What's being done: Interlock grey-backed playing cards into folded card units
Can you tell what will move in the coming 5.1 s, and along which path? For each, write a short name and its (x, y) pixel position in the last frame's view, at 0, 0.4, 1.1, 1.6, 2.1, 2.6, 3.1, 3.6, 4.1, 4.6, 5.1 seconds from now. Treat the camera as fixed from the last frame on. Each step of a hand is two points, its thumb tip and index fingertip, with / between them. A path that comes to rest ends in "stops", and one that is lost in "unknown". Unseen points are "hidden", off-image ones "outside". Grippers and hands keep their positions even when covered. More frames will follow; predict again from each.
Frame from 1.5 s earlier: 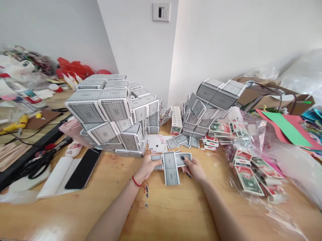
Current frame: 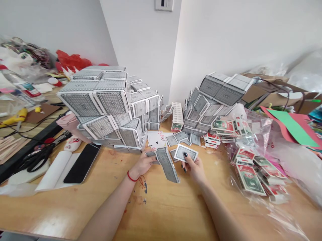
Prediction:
folded grey-backed card: (186, 154) (188, 154) (181, 157) (185, 154) (183, 156) (183, 157) (183, 160) (182, 160) (180, 160) stops
right hand: (185, 155)/(183, 163) (186, 155)/(185, 165) (182, 157)/(181, 168) (185, 154)/(184, 164) (183, 156)/(182, 166) (182, 157)/(183, 168) (181, 161)/(186, 167) (180, 160)/(184, 167) (176, 159)/(181, 171) (178, 160)/(180, 168) (176, 158)/(178, 168)

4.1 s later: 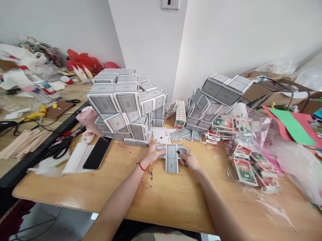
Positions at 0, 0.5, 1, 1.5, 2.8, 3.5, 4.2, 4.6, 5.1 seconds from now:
right hand: (178, 151)/(183, 162) (180, 152)/(182, 159) (178, 151)/(180, 159) (178, 151)/(180, 159) (179, 151)/(181, 156) (180, 152)/(182, 157) (185, 152)/(186, 157) (180, 154)/(182, 161) (176, 155)/(179, 162)

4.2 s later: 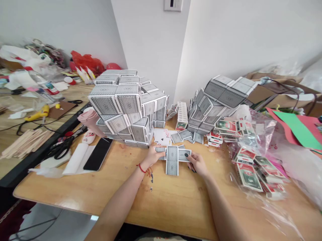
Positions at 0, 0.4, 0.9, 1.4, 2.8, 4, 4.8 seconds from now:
right hand: (187, 155)/(187, 160) (182, 156)/(183, 164) (178, 157)/(180, 164) (181, 158)/(182, 165) (178, 156)/(183, 164) unknown

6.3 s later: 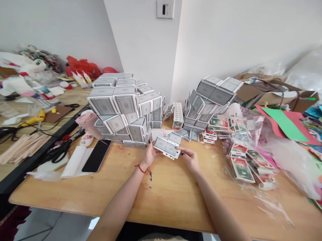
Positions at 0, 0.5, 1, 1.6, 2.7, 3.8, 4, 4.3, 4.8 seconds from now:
interlocked grey-backed card unit: (168, 147) (168, 147) (170, 148) (170, 150) (172, 149) (168, 146) (164, 146) (171, 153) (167, 144)
ace of clubs card: (158, 134) (158, 134) (158, 134) (158, 134) (158, 134) (158, 134) (158, 134) (158, 134) (169, 135)
left hand: (153, 143)/(162, 144) (162, 149)/(162, 145) (168, 152)/(166, 145) (167, 153)/(167, 147) (171, 154)/(170, 148) (169, 152)/(170, 147) (166, 152)/(168, 147) (170, 159)/(171, 152) (166, 151)/(166, 144)
right hand: (181, 154)/(177, 149) (179, 152)/(176, 150) (177, 153)/(176, 155) (177, 156)/(174, 154) (177, 149)/(174, 153) (176, 152)/(173, 149) (175, 149)/(173, 145) (165, 144)/(165, 138) (172, 141)/(171, 139)

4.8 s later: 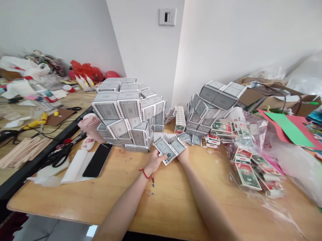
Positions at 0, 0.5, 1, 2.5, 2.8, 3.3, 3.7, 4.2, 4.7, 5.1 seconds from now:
interlocked grey-backed card unit: (170, 149) (169, 153) (170, 156) (170, 156) (171, 158) (172, 159) (173, 161) (171, 160) (173, 163) (174, 163)
ace of clubs card: (172, 141) (185, 141) (178, 149) (177, 149) (178, 150) (178, 152) (178, 152) (178, 153) (179, 154) (180, 155)
left hand: (169, 155)/(168, 148) (165, 151)/(165, 145) (164, 150)/(164, 144) (164, 150)/(161, 141) (165, 152)/(162, 142) (166, 152)/(164, 144) (167, 153)/(165, 145) (164, 149)/(166, 146) (166, 154)/(168, 151) (167, 155)/(169, 152)
right hand: (174, 145)/(174, 143) (188, 147)/(188, 145) (185, 148)/(183, 149) (184, 149)/(183, 150) (184, 150)/(182, 150) (184, 150)/(182, 153) (181, 151)/(179, 152) (180, 151)/(178, 154) (181, 153)/(180, 157) (182, 153)/(181, 157)

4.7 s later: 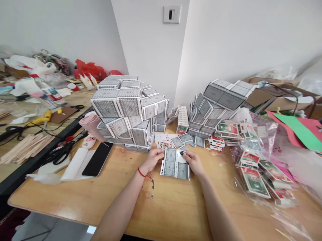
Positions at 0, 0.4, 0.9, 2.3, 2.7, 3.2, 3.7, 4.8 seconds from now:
interlocked grey-backed card unit: (175, 165) (175, 166) (176, 166) (172, 171) (171, 171) (170, 172) (170, 172) (167, 167)
ace of clubs card: (181, 157) (182, 157) (182, 158) (175, 160) hidden hidden hidden hidden
left hand: (167, 156)/(169, 152) (168, 156)/(170, 154) (170, 157)/(172, 155) (169, 153)/(172, 152) (174, 165)/(171, 151) (172, 164)/(171, 154) (171, 163)/(171, 156) (163, 152)/(164, 146)
right hand: (183, 154)/(182, 159) (184, 155)/(183, 159) (182, 156)/(183, 161) (173, 160)/(175, 162) (171, 157)/(171, 161) (171, 157)/(175, 163) (171, 157)/(175, 164) (169, 152)/(170, 143)

